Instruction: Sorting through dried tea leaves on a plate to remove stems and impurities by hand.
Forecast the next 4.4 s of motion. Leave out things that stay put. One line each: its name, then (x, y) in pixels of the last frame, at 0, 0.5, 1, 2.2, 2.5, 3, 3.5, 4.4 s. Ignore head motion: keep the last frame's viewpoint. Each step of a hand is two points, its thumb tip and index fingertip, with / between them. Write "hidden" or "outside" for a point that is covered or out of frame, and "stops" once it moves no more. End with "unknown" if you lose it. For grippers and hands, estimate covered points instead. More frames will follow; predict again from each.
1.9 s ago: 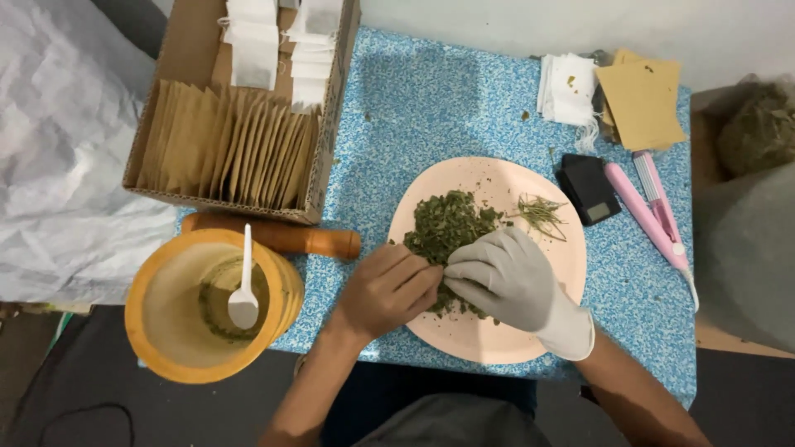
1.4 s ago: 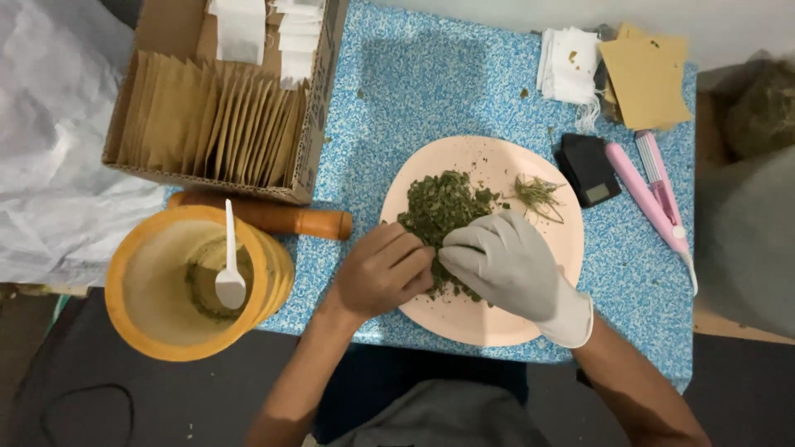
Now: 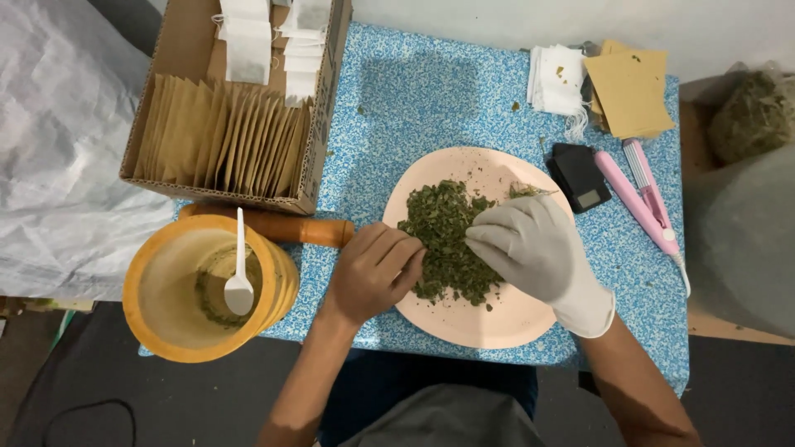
pale pink plate: (478, 247) (478, 247) (478, 247) (478, 247) (478, 247) (477, 245) (459, 223) (458, 219)
pile of dried green tea leaves: (450, 242) (450, 242) (450, 242) (450, 242) (448, 238) (451, 236) (432, 219) (425, 213)
left hand: (427, 248)/(421, 254) (421, 243)/(412, 252) (427, 242)/(422, 246) (405, 240)/(423, 229) (441, 281)/(446, 239) (475, 352)/(501, 302) (462, 327)/(479, 286) (410, 256)/(406, 242)
right hand: (464, 239)/(474, 237) (525, 202)/(532, 195) (538, 190)/(547, 181) (435, 252)/(433, 234) (448, 267)/(443, 211) (481, 207)/(474, 184) (459, 211)/(449, 190) (454, 231)/(474, 239)

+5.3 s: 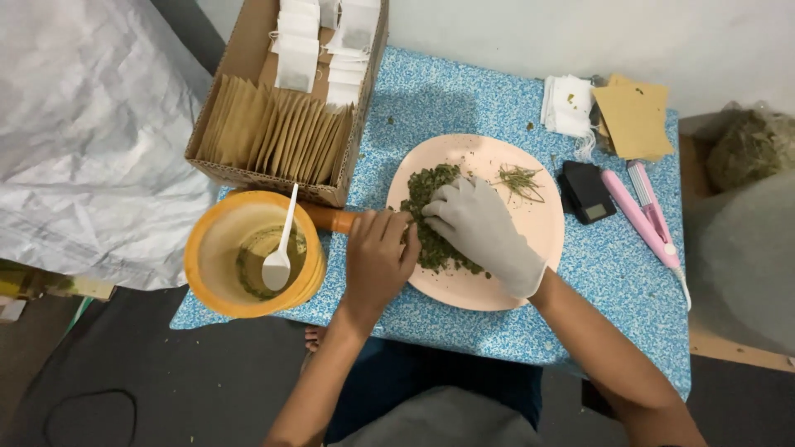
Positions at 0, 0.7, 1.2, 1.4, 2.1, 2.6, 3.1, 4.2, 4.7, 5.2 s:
pile of dried green tea leaves: (432, 212) (447, 205) (461, 191) stops
left hand: (412, 225)/(412, 226) (410, 227)/(420, 220) (411, 225)/(421, 222) (420, 226)/(422, 224) (425, 229)/(429, 226) (424, 228)/(427, 230) (423, 229)/(426, 231) (422, 236)/(424, 246) (426, 232)/(427, 235) (432, 235)/(432, 237)
right hand: (429, 223)/(432, 217) (436, 226)/(436, 220) (426, 221)/(426, 219) (431, 224)/(432, 225) (432, 230)/(438, 229) (433, 230)/(437, 230) (440, 228)/(441, 225) (533, 183)/(547, 183) (530, 176)/(538, 173) (434, 240)/(440, 234)

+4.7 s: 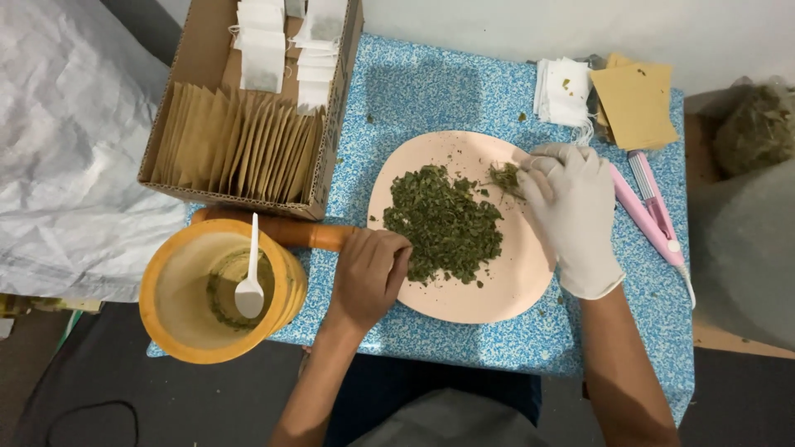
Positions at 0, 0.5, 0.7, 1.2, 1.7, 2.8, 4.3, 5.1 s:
left hand: (408, 247)/(409, 250) (414, 250)/(415, 252) (416, 251)/(417, 253) (416, 251)/(416, 256) (417, 248)/(414, 238) (421, 220)/(416, 222) (414, 224)/(414, 223) (404, 221)/(413, 212)
right hand: (521, 175)/(530, 173) (418, 254)/(424, 247) (419, 250)/(425, 244) (418, 249)/(425, 246) (473, 194)/(486, 198) (515, 184)/(515, 178) (527, 179)/(530, 182) (491, 189)/(493, 191)

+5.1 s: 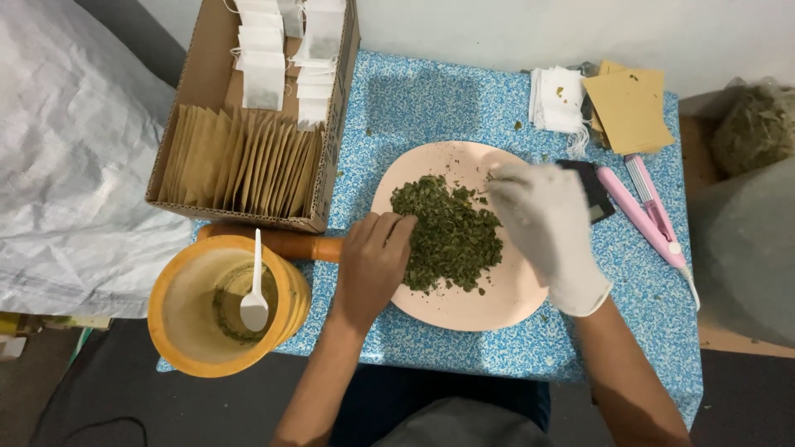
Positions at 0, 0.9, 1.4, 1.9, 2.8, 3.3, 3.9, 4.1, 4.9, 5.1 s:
left hand: (405, 231)/(414, 222) (404, 233)/(414, 223) (420, 241)/(427, 234) (431, 244)/(433, 241) (434, 245)/(437, 248) (431, 245)/(432, 248) (426, 240)/(429, 238) (425, 237)/(424, 234) (418, 238)/(422, 234) (411, 238)/(420, 230)
right hand: (490, 197)/(493, 199) (425, 260)/(425, 257) (435, 241)/(432, 237) (440, 236)/(436, 232) (438, 239)/(433, 235) (435, 243)/(436, 237) (443, 232)/(443, 231) (480, 195)/(471, 199) (530, 180)/(532, 183) (521, 177)/(523, 179)

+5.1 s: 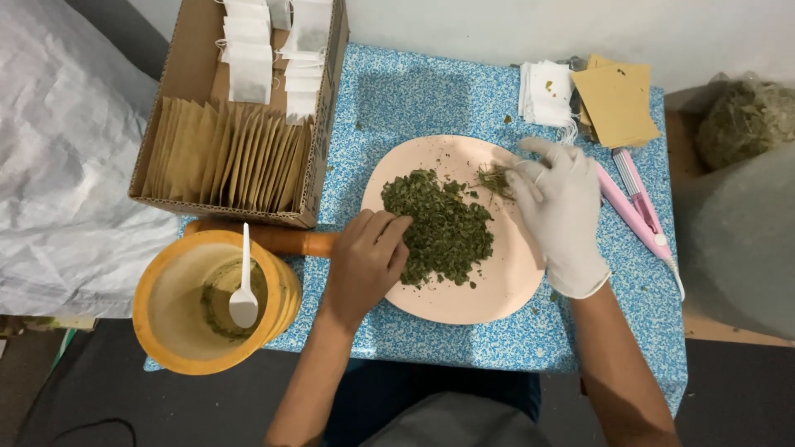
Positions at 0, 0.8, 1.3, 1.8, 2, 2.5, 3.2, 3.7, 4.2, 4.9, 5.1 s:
left hand: (402, 233)/(411, 225) (417, 243)/(417, 238) (431, 248)/(426, 242) (427, 244)/(423, 248) (427, 244)/(421, 250) (421, 240)/(420, 243) (410, 239)/(409, 244) (406, 232)/(403, 238) (414, 250)/(416, 247) (420, 257)/(411, 264) (419, 255)/(410, 261)
right hand: (511, 171)/(513, 173) (427, 248)/(430, 240) (430, 248)/(431, 241) (429, 247)/(430, 242) (429, 248)/(431, 243) (427, 255)/(435, 231) (463, 208)/(460, 207) (516, 183)/(521, 178) (441, 243)/(443, 239) (432, 261)/(440, 256) (434, 261)/(439, 252)

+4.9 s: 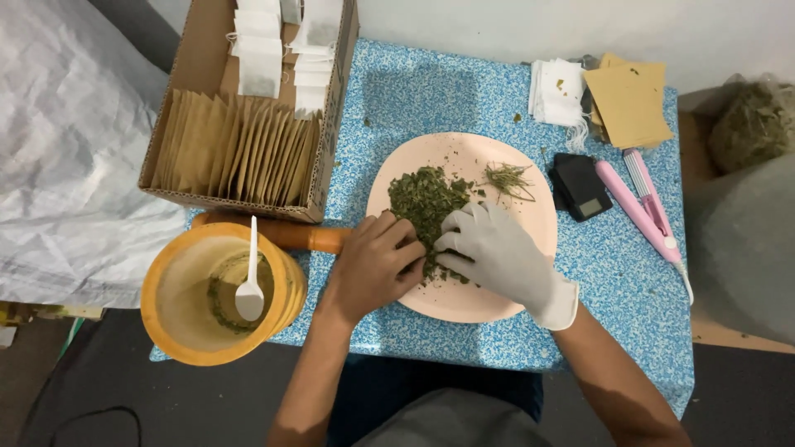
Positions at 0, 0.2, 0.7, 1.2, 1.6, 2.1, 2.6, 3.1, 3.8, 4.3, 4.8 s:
left hand: (426, 253)/(416, 260) (424, 252)/(415, 258) (424, 246)/(413, 259) (424, 241)/(423, 248) (439, 246)/(433, 254) (438, 247)/(433, 252) (438, 247)/(432, 252) (431, 244)/(433, 248) (418, 236)/(414, 248) (415, 240)/(413, 249) (424, 236)/(424, 243)
right hand: (437, 258)/(445, 253) (440, 258)/(445, 250) (455, 247)/(459, 237) (455, 244)/(464, 240) (446, 253)/(453, 248) (446, 250)/(452, 244) (435, 255)/(438, 244) (442, 245)/(446, 241) (516, 186)/(523, 182) (517, 182)/(525, 177) (449, 225)/(454, 217)

